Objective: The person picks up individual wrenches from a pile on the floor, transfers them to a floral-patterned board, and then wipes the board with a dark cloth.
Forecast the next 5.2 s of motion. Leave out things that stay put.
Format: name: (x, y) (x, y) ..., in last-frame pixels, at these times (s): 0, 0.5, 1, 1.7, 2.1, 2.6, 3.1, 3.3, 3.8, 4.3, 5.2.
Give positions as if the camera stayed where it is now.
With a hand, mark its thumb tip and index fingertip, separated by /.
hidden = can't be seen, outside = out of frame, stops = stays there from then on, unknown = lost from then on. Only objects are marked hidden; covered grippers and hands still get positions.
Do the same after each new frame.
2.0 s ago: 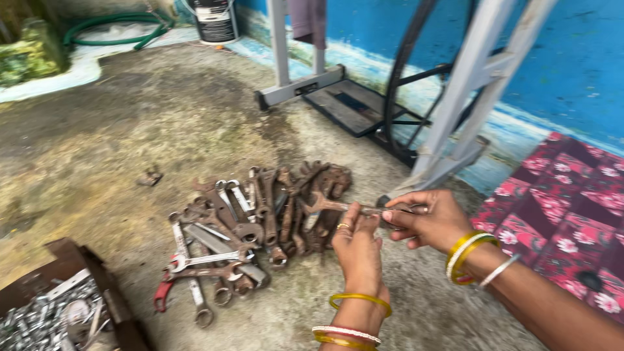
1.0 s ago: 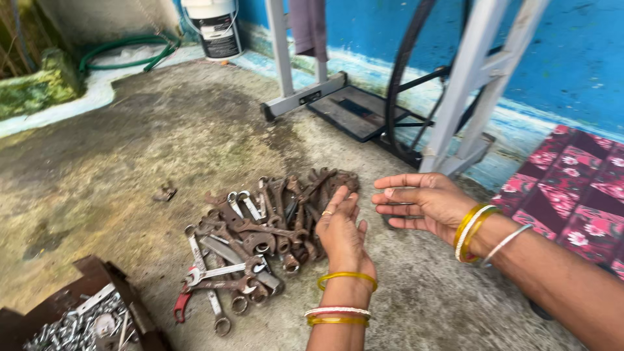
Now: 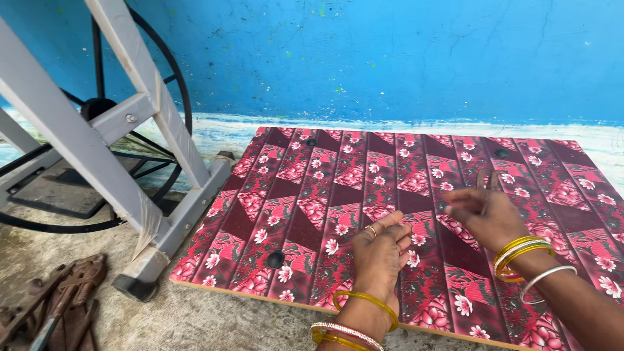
dark rusty wrench: (487, 187) (455, 220) (243, 280) outside outside outside hidden hidden hidden hidden hidden
left hand: (402, 226)/(401, 216) (389, 231)/(387, 220) (255, 258)/(265, 257) outside outside outside outside/(14, 239) (227, 224)/(253, 177) outside outside unknown
right hand: (448, 210)/(446, 196) (450, 241)/(444, 220) (265, 277)/(267, 242) outside outside outside (40, 267)/(77, 239) (298, 195)/(286, 181) outside outside unknown

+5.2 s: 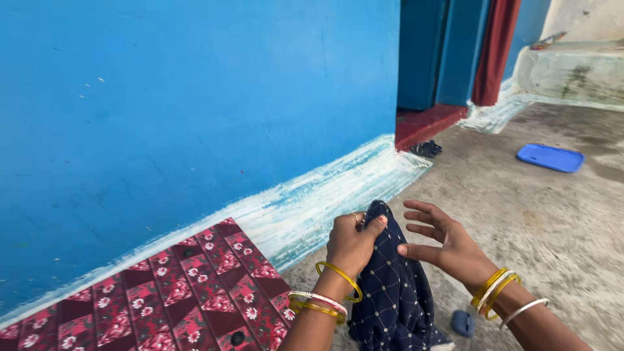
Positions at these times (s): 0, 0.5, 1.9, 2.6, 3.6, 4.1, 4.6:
navy checked cloth: (392, 283) (181, 279) outside outside outside outside (64, 291)
left hand: (383, 219)/(380, 230) (130, 219)/(143, 225) outside outside outside outside/(80, 333) (101, 289)/(91, 273)
right hand: (402, 252)/(407, 209) (273, 155)/(266, 163) outside (33, 281)/(37, 278) outside outside/(91, 326) (102, 284)/(101, 267)

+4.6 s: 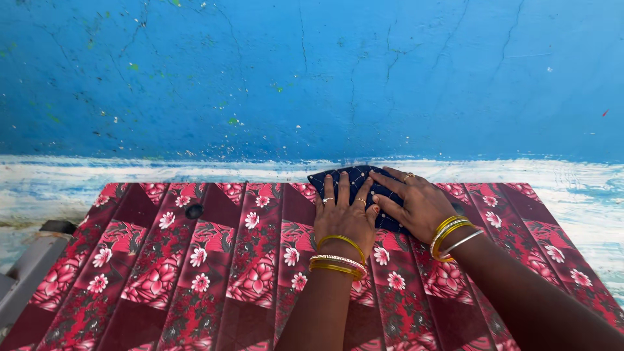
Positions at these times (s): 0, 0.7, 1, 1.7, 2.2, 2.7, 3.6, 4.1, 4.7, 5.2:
navy checked cloth: (361, 195) outside outside (493, 213) (521, 281) (543, 238) (521, 206) (557, 349) (493, 260) (473, 247)
left hand: (375, 208)/(366, 177) outside outside/(389, 307) (468, 246)/(435, 215) (479, 259)/(458, 220) (475, 268)/(461, 231) (477, 263)/(460, 228) (478, 252)/(451, 221) (450, 237)/(430, 209) (388, 291)/(365, 242)
right hand: (378, 202)/(377, 174) outside outside (480, 207)/(484, 179) (502, 286)/(495, 240) (514, 240)/(525, 204) (498, 215)/(492, 179) outside/(534, 329) (469, 281)/(459, 236) (456, 263)/(443, 219)

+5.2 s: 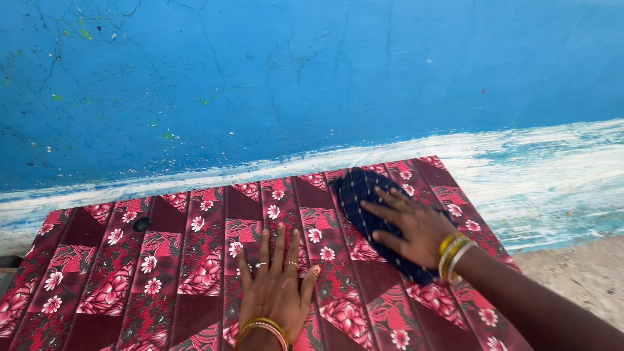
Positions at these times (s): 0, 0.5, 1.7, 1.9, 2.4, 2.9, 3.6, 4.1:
navy checked cloth: (388, 220) (346, 255) outside (261, 325) (244, 197) outside (165, 236) (103, 331)
left hand: (317, 266)/(293, 228) (302, 256)/(283, 225) (188, 290)/(169, 263) (171, 299)/(147, 266) (153, 283)/(137, 256) (99, 302)/(102, 276) (79, 303)/(78, 272) (23, 326)/(15, 300)
right hand: (375, 236)/(365, 201) (334, 284)/(319, 244) outside outside/(238, 329) (224, 212)/(216, 182) outside (146, 258)/(136, 225) outside/(68, 332)

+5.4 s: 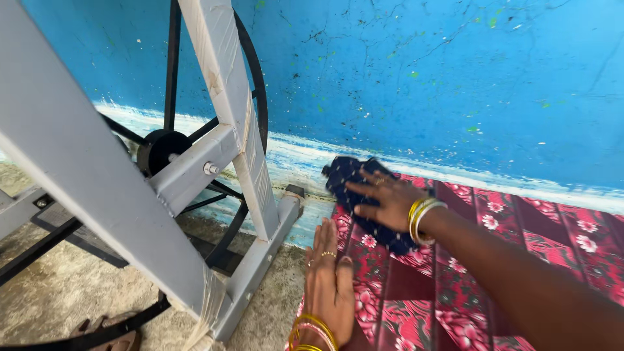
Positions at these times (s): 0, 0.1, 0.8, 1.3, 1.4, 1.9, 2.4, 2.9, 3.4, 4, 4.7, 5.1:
navy checked cloth: (372, 202) (372, 188) outside outside outside (352, 285) outside (461, 296) outside (566, 305) outside outside
left hand: (344, 259)/(326, 222) (343, 258)/(324, 221) outside/(259, 327) outside/(220, 331) outside/(212, 336) outside/(277, 343) outside/(292, 349) outside/(362, 335) outside outside/(502, 345) outside outside
right hand: (355, 210)/(348, 184) (351, 192)/(347, 168) outside outside/(265, 332) outside (326, 295)/(320, 251) outside (459, 307)/(434, 259) outside (552, 322)/(524, 270) outside outside

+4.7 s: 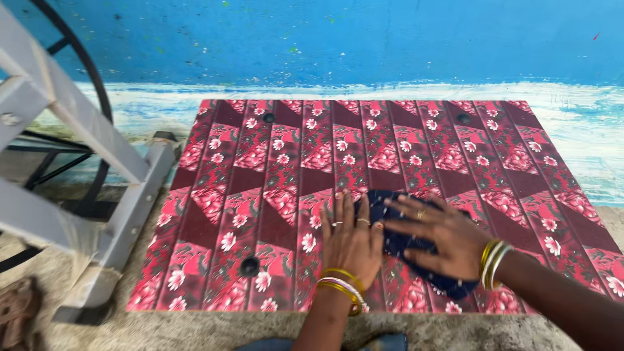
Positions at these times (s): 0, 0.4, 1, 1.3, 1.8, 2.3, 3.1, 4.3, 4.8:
navy checked cloth: (425, 239) (422, 165) (493, 255) (489, 164) (545, 294) (587, 186) (606, 243) (616, 253) (388, 256)
left hand: (380, 224)/(360, 193) (378, 211)/(360, 178) (450, 222)/(431, 197) (467, 212)/(440, 186) (479, 221)/(450, 198) (528, 224)/(499, 206) (530, 228)/(502, 209) (450, 219)/(433, 201) (315, 217)/(308, 210)
right hand: (410, 257)/(382, 221) (411, 179)/(400, 147) (466, 270)/(446, 234) (477, 170)/(470, 141) (528, 327)/(503, 279) (574, 188)/(572, 155) (574, 252)/(574, 208) (611, 267)/(597, 214) (373, 290)/(368, 233)

